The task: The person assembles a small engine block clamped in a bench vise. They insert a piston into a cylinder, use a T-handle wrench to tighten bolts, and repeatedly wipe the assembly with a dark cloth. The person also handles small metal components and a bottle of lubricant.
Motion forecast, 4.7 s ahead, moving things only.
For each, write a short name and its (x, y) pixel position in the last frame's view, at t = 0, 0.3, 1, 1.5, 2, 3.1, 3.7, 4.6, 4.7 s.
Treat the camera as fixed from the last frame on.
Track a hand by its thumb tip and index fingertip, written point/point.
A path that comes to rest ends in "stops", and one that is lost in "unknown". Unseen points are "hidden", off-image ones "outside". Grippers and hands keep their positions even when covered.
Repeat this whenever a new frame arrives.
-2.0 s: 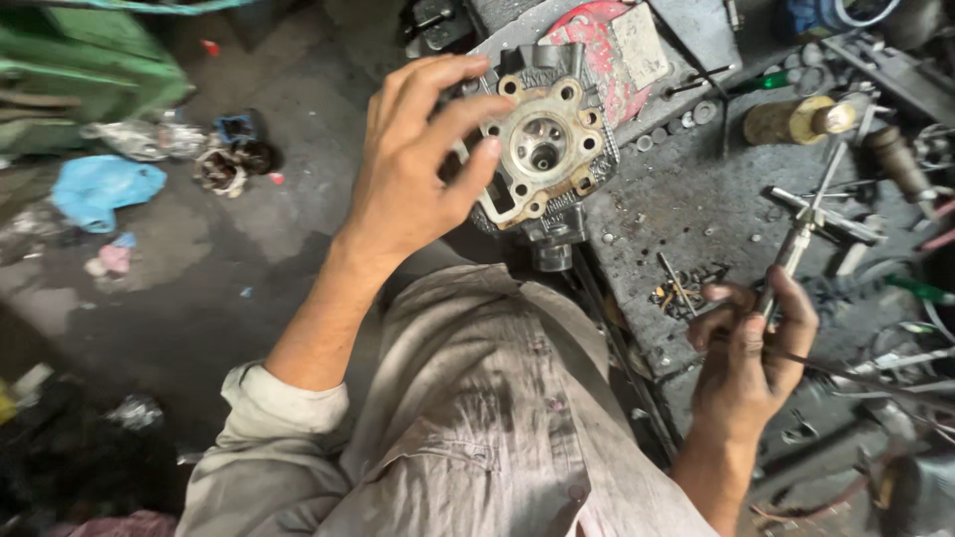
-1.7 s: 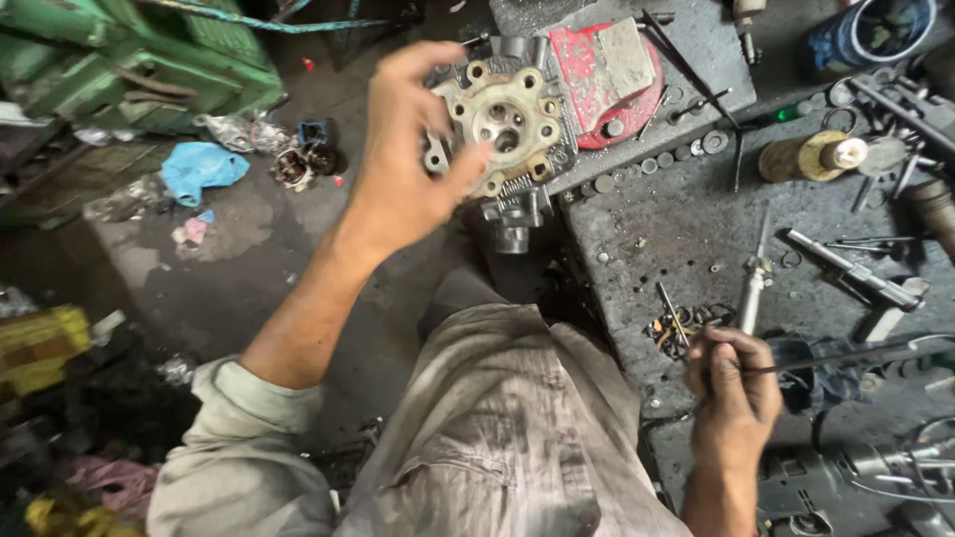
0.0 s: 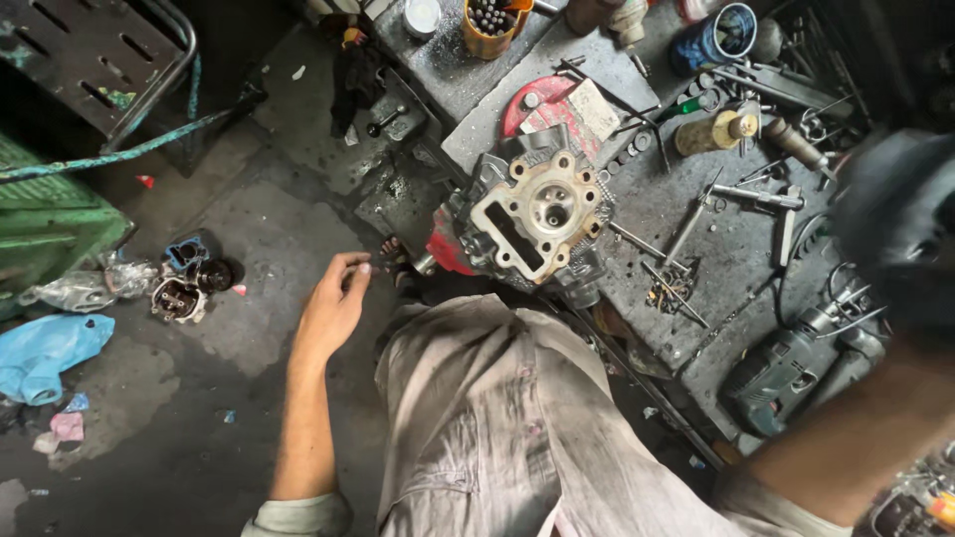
dark striped cloth: (895, 224) (568, 208) (553, 209) (704, 269) stops
small engine valve: hidden hidden hidden hidden (631, 156) (560, 176) (545, 208) (537, 203) (539, 202)
left hand: (366, 267)/(364, 257) (386, 266)/(388, 252) (401, 243)/(399, 217) (401, 335)/(381, 352) (376, 226)/(389, 225) (487, 186)/(470, 138) (487, 189)/(472, 137) (487, 183)/(462, 115) (486, 183)/(465, 119)
right hand: (869, 264)/(895, 232) (570, 260)/(558, 219) (553, 249)/(550, 211) (656, 205)/(671, 183) (637, 159)/(645, 168) (553, 189)/(587, 202) (536, 248)/(550, 220) (523, 251)/(535, 205) (524, 249)/(535, 204)

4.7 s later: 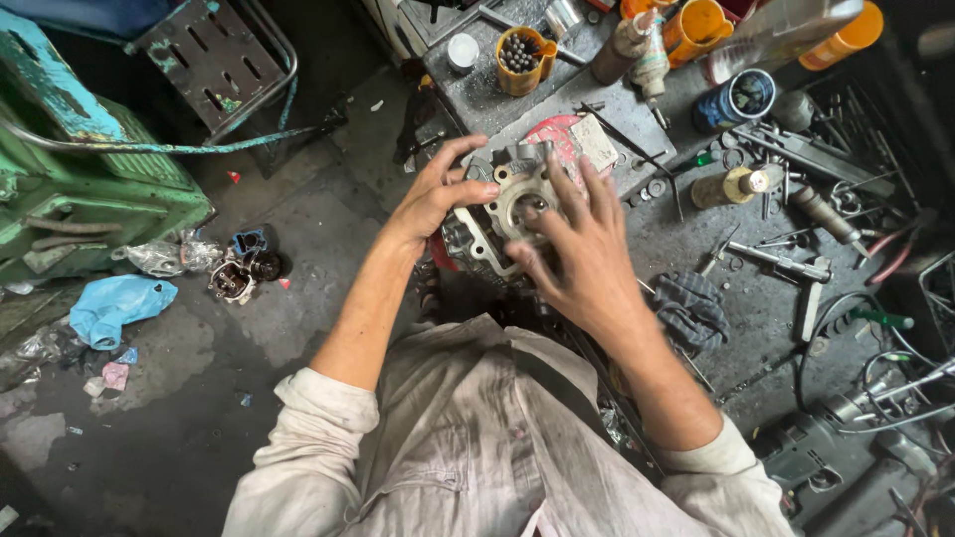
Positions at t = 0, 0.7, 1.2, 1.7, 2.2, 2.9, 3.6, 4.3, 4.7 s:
left hand: (487, 194)/(484, 142) (488, 194)/(487, 138) (491, 194)/(473, 120) (486, 191)/(473, 124) (485, 188)/(472, 124) (485, 188)/(479, 126) (485, 188)/(476, 127) (485, 190)/(483, 139) (483, 188)/(477, 133)
right hand: (507, 254)/(526, 217) (517, 244)/(532, 218) (512, 257)/(529, 224) (517, 265)/(528, 223) (543, 286)/(547, 222) (540, 272)/(569, 190) (535, 274)/(550, 202) (547, 248)/(555, 217) (523, 259)/(556, 181)

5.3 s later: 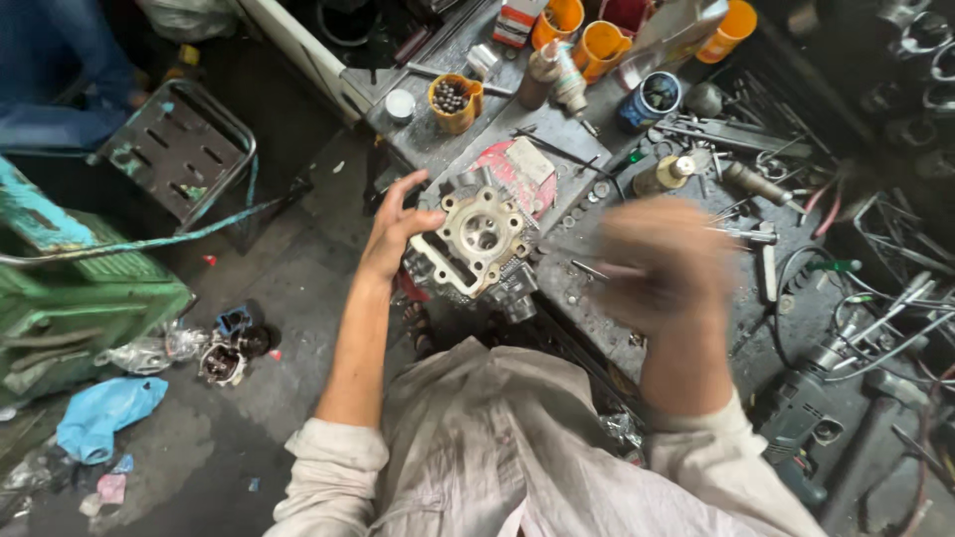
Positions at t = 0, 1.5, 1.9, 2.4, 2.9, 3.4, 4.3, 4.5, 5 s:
small engine valve: hidden hidden hidden hidden (600, 201) (607, 241) (507, 284) (497, 285) (545, 215)
steel vise handle: hidden (384, 297) (379, 304) (400, 315) (429, 345) (427, 336) stops
left hand: (434, 219)/(428, 173) (399, 281)/(380, 252) (391, 251)/(388, 250) (424, 296)/(429, 323) (450, 372)/(446, 357) (445, 278)/(447, 264) (492, 305)/(494, 288) (485, 301)/(481, 281) (416, 258)/(416, 257)
right hand: (663, 268)/(630, 241) (608, 133)/(614, 115) (586, 264)/(584, 246) (596, 227)/(598, 212) (578, 211)/(592, 203) (617, 255)/(631, 244) (524, 285)/(524, 267) (509, 298)/(518, 275) (548, 223)/(574, 204)

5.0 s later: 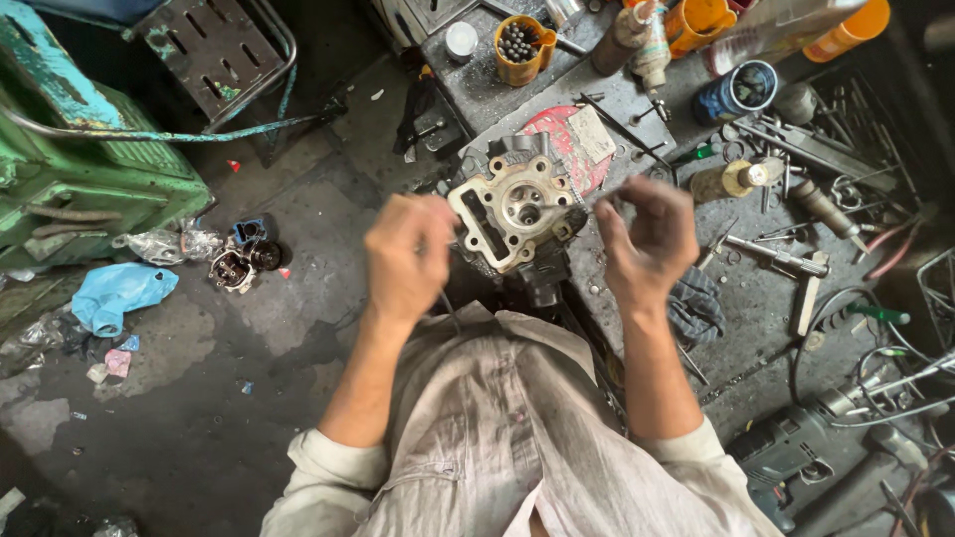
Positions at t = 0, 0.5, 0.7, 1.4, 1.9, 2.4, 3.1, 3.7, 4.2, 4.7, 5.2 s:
small engine valve: (600, 200) (540, 195) (536, 215) (540, 216) (536, 219) (534, 208) (524, 212) (524, 212) (524, 212) (526, 211) (604, 236)
left hand: (450, 217)/(451, 215) (474, 192)/(476, 139) (476, 191)/(484, 140) (475, 190)/(486, 142) (478, 189)/(490, 145) (478, 191)/(480, 133) (475, 189)/(471, 122) (475, 189)/(465, 116) (476, 187)/(470, 123) (473, 186)/(473, 123) (472, 187)/(481, 131)
right hand: (600, 209)/(633, 194) (548, 201)/(571, 215) (530, 222)/(548, 225) (534, 222)/(552, 238) (522, 240)/(541, 220) (513, 234)/(527, 208) (565, 251)/(573, 210) (553, 277)/(584, 205) (550, 269)/(565, 199) (566, 225)/(577, 185) (560, 235)/(580, 214)

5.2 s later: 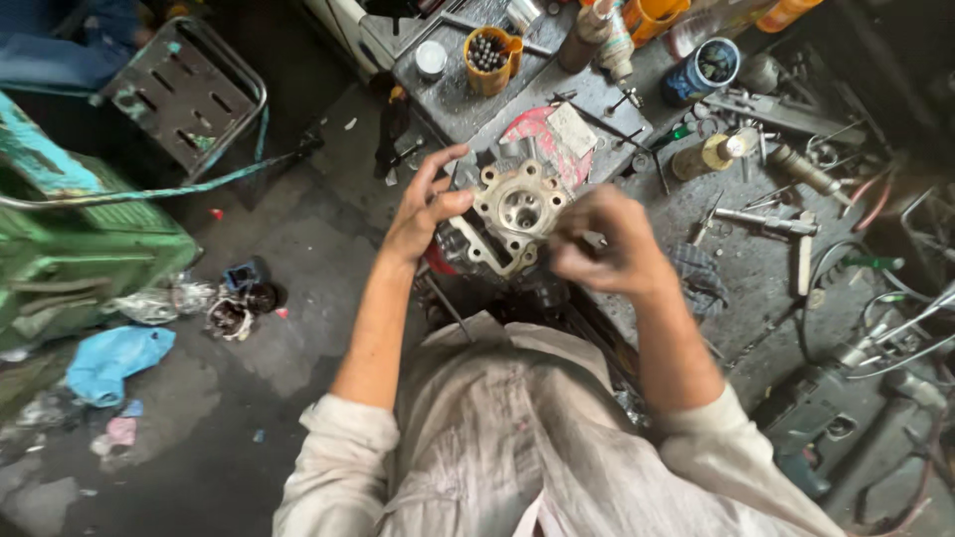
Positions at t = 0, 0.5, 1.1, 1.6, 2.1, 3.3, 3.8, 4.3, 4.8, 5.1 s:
metal engine cylinder head: (509, 215) (509, 215) (509, 215) (509, 215) (510, 222) (517, 199) (527, 198) (524, 205) stops
small engine valve: (599, 228) (646, 236) (612, 208) (623, 207) stops
steel vise handle: (448, 306) (448, 306) (448, 306) (417, 286) (427, 277) hidden (377, 233) (433, 281) stops
left hand: (464, 199)/(463, 143) (441, 303)/(439, 300) (446, 314)/(429, 329) (442, 258)/(440, 259) (531, 181)/(488, 151) (505, 310)/(526, 297) (346, 212)/(383, 213) (501, 376)/(511, 356) (515, 320)/(513, 330) (461, 280)/(460, 292)
right hand: (559, 232)/(575, 208) (659, 230)/(646, 231) (626, 225)/(625, 211) (546, 276)/(547, 239) (562, 259)/(528, 263) (434, 110)/(441, 96) (602, 184)/(601, 181) (567, 230)/(583, 216) (588, 264)/(572, 268) (631, 242)/(635, 243)

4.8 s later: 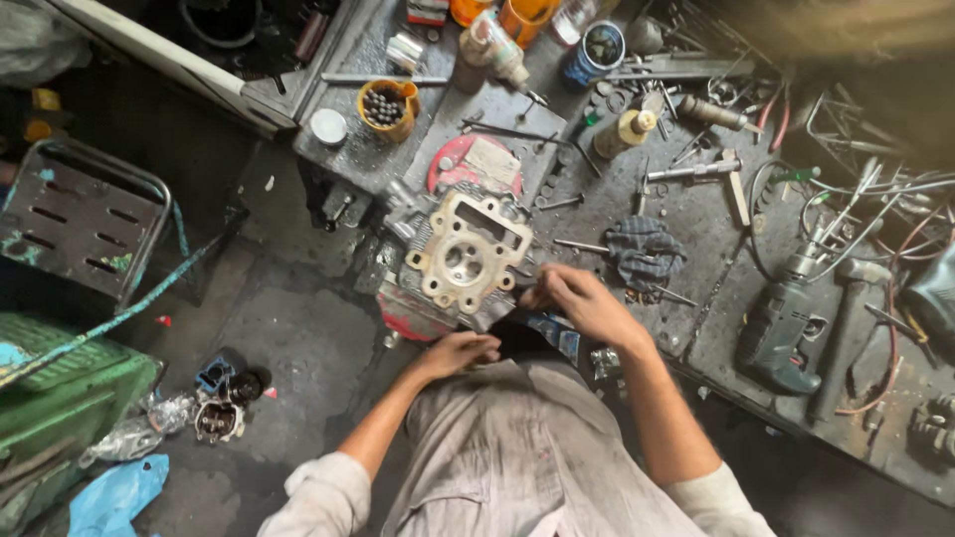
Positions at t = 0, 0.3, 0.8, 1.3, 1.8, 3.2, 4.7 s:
dark striped cloth: (645, 251) (645, 251) (645, 251) (631, 242) (616, 266) (591, 296) (534, 348)
small engine valve: (561, 203) (561, 203) (590, 209) (666, 312) (759, 299) hidden hidden
steel vise handle: (410, 343) (401, 342) (387, 343) stops
left hand: (497, 339)/(499, 347) (432, 318)/(435, 326) (462, 351)/(447, 354) (634, 301)/(641, 299) (700, 319)/(704, 319) (597, 313)/(614, 295) (546, 377)/(539, 358)
right hand: (547, 271)/(533, 276) (579, 230)/(583, 228) (577, 210)/(577, 210) (632, 269)/(643, 250) (685, 293)/(674, 284) (639, 269)/(610, 267) (537, 359)/(518, 347)

